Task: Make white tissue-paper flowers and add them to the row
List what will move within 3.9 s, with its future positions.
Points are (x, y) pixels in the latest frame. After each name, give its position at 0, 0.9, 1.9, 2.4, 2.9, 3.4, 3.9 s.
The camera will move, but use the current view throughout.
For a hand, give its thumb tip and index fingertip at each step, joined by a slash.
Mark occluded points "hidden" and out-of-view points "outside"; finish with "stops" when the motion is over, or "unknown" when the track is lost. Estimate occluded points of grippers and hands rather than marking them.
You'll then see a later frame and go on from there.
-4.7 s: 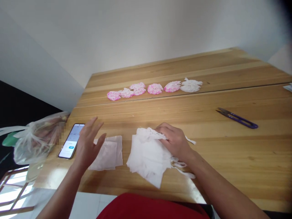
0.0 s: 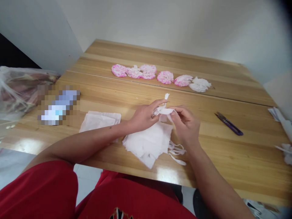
white tissue-paper flower: (163, 111) (166, 117) (170, 110) (166, 108) (171, 100) (191, 51) (188, 64)
left hand: (158, 116)/(167, 102) (159, 115)/(167, 99) (160, 104)/(161, 92) (159, 114)/(165, 96) (164, 96)/(167, 80) (187, 56)/(186, 17) (176, 68)/(185, 33)
right hand: (170, 112)/(166, 110) (169, 112)/(167, 114) (176, 109)/(184, 97) (165, 116)/(168, 108) (178, 100)/(177, 104) (190, 62)/(193, 59) (197, 65)/(195, 67)

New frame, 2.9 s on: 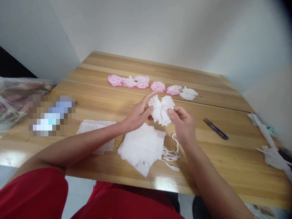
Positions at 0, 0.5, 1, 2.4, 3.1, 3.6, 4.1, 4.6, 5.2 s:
white tissue-paper flower: (162, 109) (174, 71) (174, 80) (176, 81) (174, 81) (176, 83) (175, 83) (176, 85) (168, 91)
left hand: (155, 106)/(158, 92) (172, 74)/(169, 46) (164, 83)/(169, 56) (167, 81)/(177, 63) (173, 88)/(175, 68) (173, 81)/(170, 65) (170, 82)/(165, 80) (167, 85)/(170, 77) (161, 87)/(151, 98)
right hand: (168, 109)/(168, 113) (174, 79)/(178, 76) (180, 81)/(180, 82) (181, 84)/(180, 87) (174, 87)/(173, 86) (186, 87)/(179, 82) (179, 87)/(183, 69) (184, 84)/(184, 67) (177, 88)/(169, 76)

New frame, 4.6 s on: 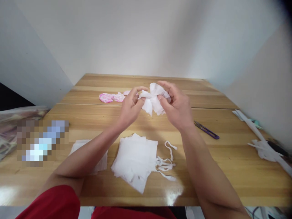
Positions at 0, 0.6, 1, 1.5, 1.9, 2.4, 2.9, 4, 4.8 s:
white tissue-paper flower: (154, 99) (149, 104) (152, 111) (156, 98) (160, 95) (159, 99) (160, 99) (160, 98) (158, 96)
left hand: (146, 99)/(148, 92) (142, 102)/(136, 111) (147, 105)/(145, 117) (146, 84)/(149, 100) (155, 94)/(149, 100) (156, 100)/(151, 110) (154, 98)/(150, 110) (150, 95)/(150, 102) (152, 94)/(152, 101)
right hand: (160, 97)/(157, 84) (155, 101)/(147, 91) (149, 109)/(147, 99) (158, 100)/(152, 88) (164, 93)/(159, 85) (166, 97)/(158, 88) (165, 98)/(159, 86) (167, 96)/(163, 83) (165, 97)/(163, 100)

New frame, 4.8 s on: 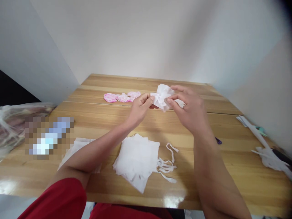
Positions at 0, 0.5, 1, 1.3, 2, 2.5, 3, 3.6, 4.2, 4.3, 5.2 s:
left hand: (156, 96)/(156, 102) (157, 97)/(156, 104) (157, 95)/(157, 102) (162, 105)/(159, 106) (158, 98)/(158, 100) (160, 97)/(160, 101) (160, 106)/(160, 105) (165, 106)/(161, 110) (164, 106)/(161, 111) (164, 108)/(160, 113) (158, 101)/(157, 101)
right hand: (169, 99)/(167, 102) (164, 103)/(164, 102) (169, 98)/(167, 101) (167, 99)/(165, 102) (172, 100)/(172, 99) (169, 100)/(169, 104) (173, 98)/(172, 104) (169, 100)/(169, 106) (168, 100)/(168, 98) (168, 101)/(168, 99) (169, 102)/(166, 101)

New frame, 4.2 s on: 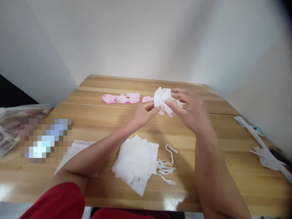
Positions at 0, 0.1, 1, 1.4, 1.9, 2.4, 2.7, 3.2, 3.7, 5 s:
left hand: (162, 108)/(160, 112) (163, 109)/(159, 114) (157, 102)/(155, 102) (158, 105)/(158, 104) (160, 102)/(156, 101) (157, 99)/(154, 102) (156, 99)/(155, 100) (158, 101)/(155, 101) (150, 94)/(152, 94) (153, 96)/(156, 108)
right hand: (167, 102)/(167, 100) (167, 102)/(166, 101) (168, 104)/(164, 103) (164, 103)/(163, 102) (164, 103)/(163, 106) (178, 95)/(173, 93) (183, 94)/(181, 85) (169, 104)/(175, 80) (171, 98)/(174, 82) (173, 99)/(174, 83)

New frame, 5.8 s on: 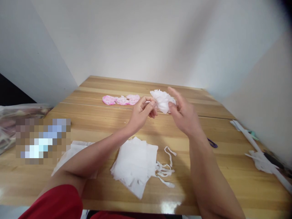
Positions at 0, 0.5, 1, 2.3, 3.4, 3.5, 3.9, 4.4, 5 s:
white tissue-paper flower: (162, 101) (163, 100) (163, 101) (160, 104) (160, 108) (160, 112) (170, 112) (164, 124) (153, 127)
left hand: (155, 102)/(154, 104) (151, 98)/(151, 104) (160, 105)/(157, 114) (155, 109)/(157, 104) (162, 115)/(162, 109) (162, 115)/(162, 112) (158, 114)/(166, 109) (161, 127)/(162, 126) (152, 131)/(154, 124)
right hand: (170, 104)/(167, 89) (172, 103)/(170, 86) (171, 103)/(169, 87) (168, 107)/(166, 87) (156, 116)/(154, 93) (159, 113)/(155, 94) (171, 108)/(170, 90) (161, 117)/(158, 104) (172, 118)/(162, 114)

